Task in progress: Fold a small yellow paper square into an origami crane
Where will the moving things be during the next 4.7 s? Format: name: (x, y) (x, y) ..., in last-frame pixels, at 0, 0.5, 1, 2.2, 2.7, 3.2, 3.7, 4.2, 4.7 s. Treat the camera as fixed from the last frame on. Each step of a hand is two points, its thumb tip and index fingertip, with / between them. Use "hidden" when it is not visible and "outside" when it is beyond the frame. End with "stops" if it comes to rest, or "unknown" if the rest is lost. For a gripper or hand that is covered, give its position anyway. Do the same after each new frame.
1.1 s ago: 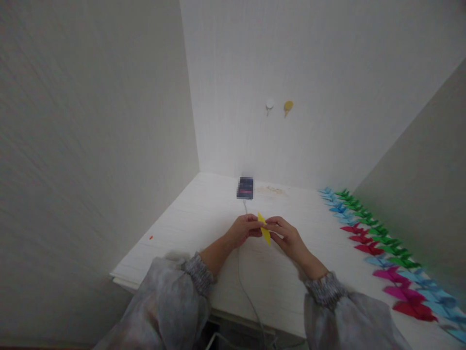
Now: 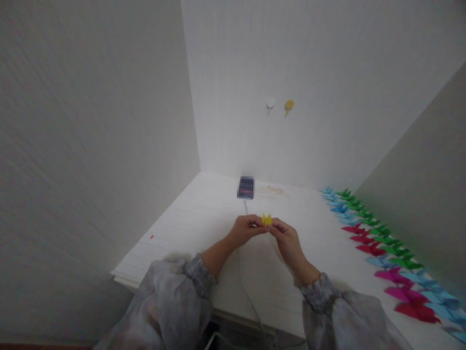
left hand: (267, 231)/(263, 228) (266, 229)/(264, 224) (266, 227)/(261, 225) (263, 220)/(259, 224) (265, 222)/(260, 227) (263, 221)/(261, 227) (264, 223)/(267, 222) stops
right hand: (269, 227)/(268, 227) (270, 225)/(270, 225) (270, 225)/(271, 225) (259, 230)/(258, 230) (261, 231)/(260, 236) (260, 234)/(261, 238) (264, 230)/(263, 234) (267, 225)/(264, 228) (268, 226)/(266, 228)

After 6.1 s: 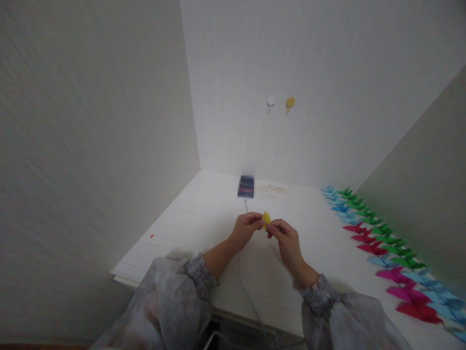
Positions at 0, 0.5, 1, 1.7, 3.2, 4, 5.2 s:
left hand: (265, 222)/(265, 220) (268, 225)/(263, 215) (269, 227)/(265, 218) (268, 228)/(264, 217) (268, 230)/(266, 226) (268, 230)/(254, 215) (269, 224)/(268, 220)
right hand: (269, 225)/(269, 229) (271, 223)/(275, 219) (271, 226)/(275, 219) (272, 227)/(276, 219) (275, 228)/(273, 226) (269, 229)/(279, 223) (269, 225)/(270, 221)

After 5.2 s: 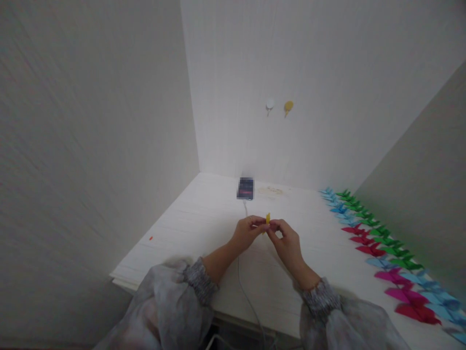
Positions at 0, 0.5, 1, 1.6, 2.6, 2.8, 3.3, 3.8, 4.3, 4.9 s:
yellow origami paper crane: (268, 220) (265, 221) (267, 225) (268, 229) (266, 229) (267, 231) (265, 228) stops
left hand: (268, 228)/(268, 223) (266, 225)/(265, 219) (267, 231)/(263, 219) (267, 234)/(266, 229) (267, 232)/(262, 226) (267, 233)/(257, 223) (265, 230)/(255, 221) (265, 230)/(258, 219) (266, 229)/(252, 217) (264, 228)/(254, 215)

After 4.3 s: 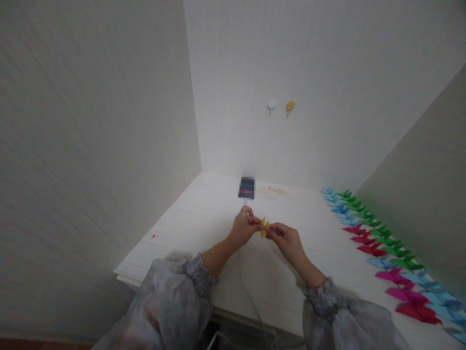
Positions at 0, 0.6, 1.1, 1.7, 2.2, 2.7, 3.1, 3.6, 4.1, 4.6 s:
left hand: (266, 227)/(252, 216) (264, 226)/(254, 214) (267, 228)/(258, 216) (269, 234)/(261, 219) (270, 233)/(263, 219) (271, 234)/(264, 219) (271, 231)/(265, 221) (271, 231)/(269, 229) (269, 228)/(263, 221) (270, 229)/(264, 224)
right hand: (267, 230)/(266, 230) (270, 230)/(269, 228) (275, 230)/(274, 223) (276, 233)/(268, 229) (277, 233)/(269, 229) (275, 234)/(269, 231) (274, 234)/(270, 235) (272, 230)/(270, 230) (272, 231)/(267, 229) (275, 228)/(270, 231)

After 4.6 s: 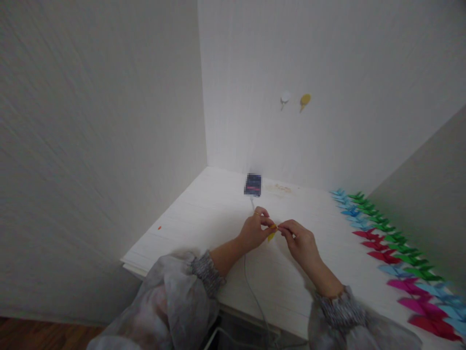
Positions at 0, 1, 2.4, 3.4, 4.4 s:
left hand: (277, 229)/(271, 223) (280, 230)/(273, 222) (272, 228)/(266, 219) (273, 225)/(271, 234) (271, 217)/(267, 231)
right hand: (282, 228)/(278, 231) (280, 229)/(279, 232) (280, 224)/(272, 234) (277, 225)/(275, 235) (287, 220)/(283, 238)

